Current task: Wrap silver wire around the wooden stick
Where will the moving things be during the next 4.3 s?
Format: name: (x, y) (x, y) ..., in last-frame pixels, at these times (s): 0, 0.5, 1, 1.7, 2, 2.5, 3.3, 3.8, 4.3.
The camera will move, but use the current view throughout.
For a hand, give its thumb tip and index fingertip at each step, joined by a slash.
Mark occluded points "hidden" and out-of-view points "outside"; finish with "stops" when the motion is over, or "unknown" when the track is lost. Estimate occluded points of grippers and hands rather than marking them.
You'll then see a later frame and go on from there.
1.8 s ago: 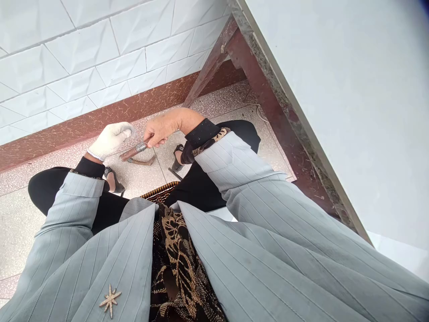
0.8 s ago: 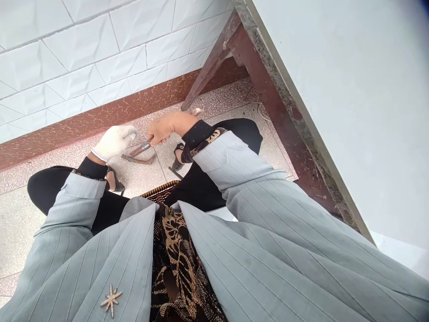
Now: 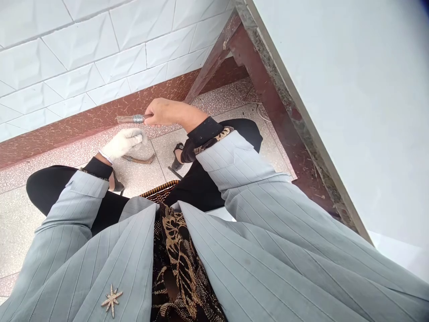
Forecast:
brown wooden stick: (141, 118) (147, 145) (140, 125) (146, 148) (142, 129) (147, 120) (142, 135) (147, 119) (146, 150)
coil of silver wire: (141, 139) (142, 141) (139, 139) (136, 137) (140, 140) (145, 144) (136, 141) (144, 143) (134, 132)
right hand: (149, 123)/(152, 126) (156, 143)/(161, 144) (148, 130)/(154, 133) (154, 146)/(160, 148) (149, 133)/(155, 136) (155, 125)/(158, 125) (151, 136)/(157, 139) (155, 124)/(157, 124) (155, 148)/(159, 150)

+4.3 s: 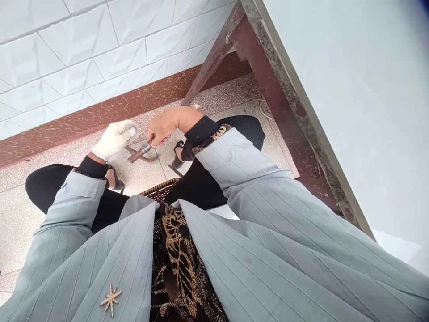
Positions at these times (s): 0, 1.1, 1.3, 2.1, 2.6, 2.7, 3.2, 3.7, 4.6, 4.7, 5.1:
brown wooden stick: (146, 148) (141, 116) (145, 120) (144, 137) (145, 116) (148, 129) (146, 140) (144, 133) (145, 139) (143, 132) (144, 101)
coil of silver wire: (133, 130) (141, 137) (139, 136) (141, 137) (142, 138) (140, 136) (132, 131) (133, 130) (135, 134) (135, 135) (133, 131)
left hand: (133, 132)/(137, 134) (140, 139)/(140, 145) (139, 139)/(140, 144) unknown
right hand: (155, 146)/(159, 148) (146, 120)/(153, 123) (150, 124)/(154, 126) (150, 139)/(159, 140) (150, 120)/(155, 122) (154, 130)/(158, 129) (152, 142)/(162, 141) (150, 136)/(159, 137) (152, 140)/(159, 142) (148, 135)/(156, 137) (142, 107)/(148, 114)

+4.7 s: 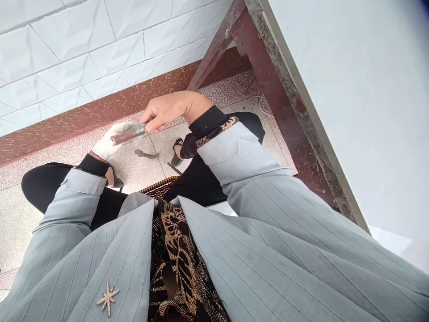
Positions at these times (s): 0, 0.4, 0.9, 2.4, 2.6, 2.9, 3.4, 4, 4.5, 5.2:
brown wooden stick: (141, 129) (142, 95) (148, 77) (126, 122) (124, 123) (129, 101) (146, 63) (155, 70) (155, 135) (136, 100)
coil of silver wire: (133, 131) (132, 128) (128, 126) hidden (113, 137) (117, 119) (126, 124) (129, 133) (114, 123) (127, 134)
left hand: (138, 131)/(137, 134) (129, 117)/(137, 129) (129, 119)/(133, 122) unknown
right hand: (147, 132)/(155, 133) (140, 102)/(146, 110) (139, 74)/(139, 88) (124, 126)/(130, 128) (123, 127)/(128, 129) (123, 102)/(127, 109) (133, 66)/(136, 70) (152, 76)/(156, 84) (160, 136)/(164, 135) (139, 106)/(144, 110)

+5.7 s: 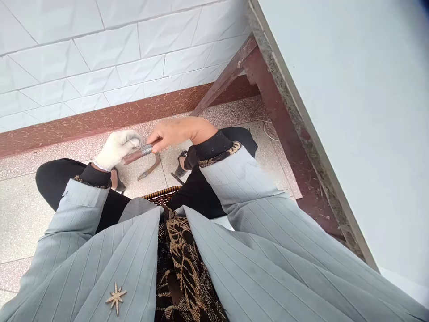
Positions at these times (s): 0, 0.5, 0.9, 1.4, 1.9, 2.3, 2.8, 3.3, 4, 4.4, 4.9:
brown wooden stick: (148, 148) (142, 133) (153, 109) (151, 148) (149, 127) (157, 124) (154, 154) (149, 145) (158, 121) (153, 129) (148, 135)
coil of silver wire: (136, 140) (138, 147) (141, 143) (138, 141) (140, 142) (143, 146) (134, 137) (139, 141) (139, 151) (138, 134) (136, 131)
left hand: (138, 141)/(141, 144) (141, 131)/(140, 142) (146, 142)/(150, 144) (137, 140)/(142, 143) (144, 143)/(145, 145) (145, 148)/(148, 151) (135, 139)/(139, 141) (146, 141)/(145, 143) (142, 156)/(145, 159) (140, 134)/(143, 118) (141, 134)/(140, 124)
right hand: (154, 152)/(159, 154) (146, 136)/(142, 136) (153, 116)/(151, 118) (158, 149)/(159, 151) (153, 132)/(151, 136) (161, 128)/(162, 131) (158, 156)/(164, 159) (149, 153)/(161, 153) (147, 116)/(153, 121) (139, 123)/(144, 130) (134, 128)/(143, 136)

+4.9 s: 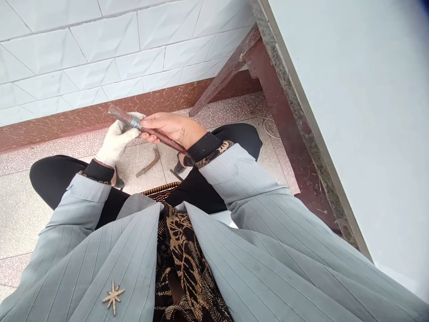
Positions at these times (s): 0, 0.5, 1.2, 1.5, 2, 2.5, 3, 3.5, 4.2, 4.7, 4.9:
brown wooden stick: (147, 130) (145, 131) (147, 124) (155, 119) (156, 119) (154, 157) (152, 115) (157, 150) (154, 115) (151, 147) (153, 114)
coil of silver wire: (135, 126) (134, 126) (133, 131) (139, 138) (134, 135) (139, 142) (141, 139) (141, 142) (143, 143) (139, 139) (144, 142)
left hand: (140, 129)/(139, 118) (135, 129)/(139, 120) (122, 119)/(141, 117) (141, 136)/(146, 141) (139, 136)/(140, 140) (141, 145)/(144, 146) (146, 139)/(147, 143) (144, 144)/(146, 147) (143, 145)/(147, 148) (142, 141)/(145, 144) (147, 143)/(148, 148)
right hand: (133, 122)/(141, 131) (130, 123)/(139, 134) (132, 115)/(139, 123) (141, 110)/(144, 119) (144, 115)/(152, 120) (160, 158)/(164, 162) (153, 119)/(154, 126) (163, 151)/(167, 154) (157, 119)/(159, 125) (155, 152)/(155, 155) (149, 118)/(157, 125)

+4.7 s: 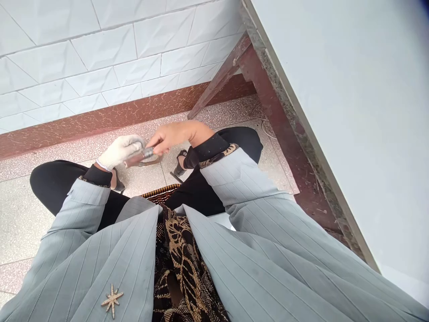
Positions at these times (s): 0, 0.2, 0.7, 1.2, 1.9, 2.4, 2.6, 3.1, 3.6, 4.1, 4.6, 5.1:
brown wooden stick: (149, 151) (151, 119) (155, 132) (150, 152) (155, 153) (152, 127) (154, 117) (151, 152) (148, 133) (155, 155) (153, 140) (155, 135)
coil of silver wire: (138, 143) (143, 146) (139, 148) (138, 141) (140, 145) (143, 144) (145, 147) (140, 144) (143, 146) (143, 147) (143, 148) (147, 147)
right hand: (154, 156)/(154, 159) (147, 123)/(154, 130) (159, 135)/(163, 139) (155, 156)/(158, 159) (161, 153)/(166, 156) (152, 135)/(160, 138) (156, 123)/(160, 129) (158, 153)/(161, 157) (151, 136)/(156, 142) (160, 155)/(164, 158) (153, 146)/(158, 150) (159, 139)/(164, 143)

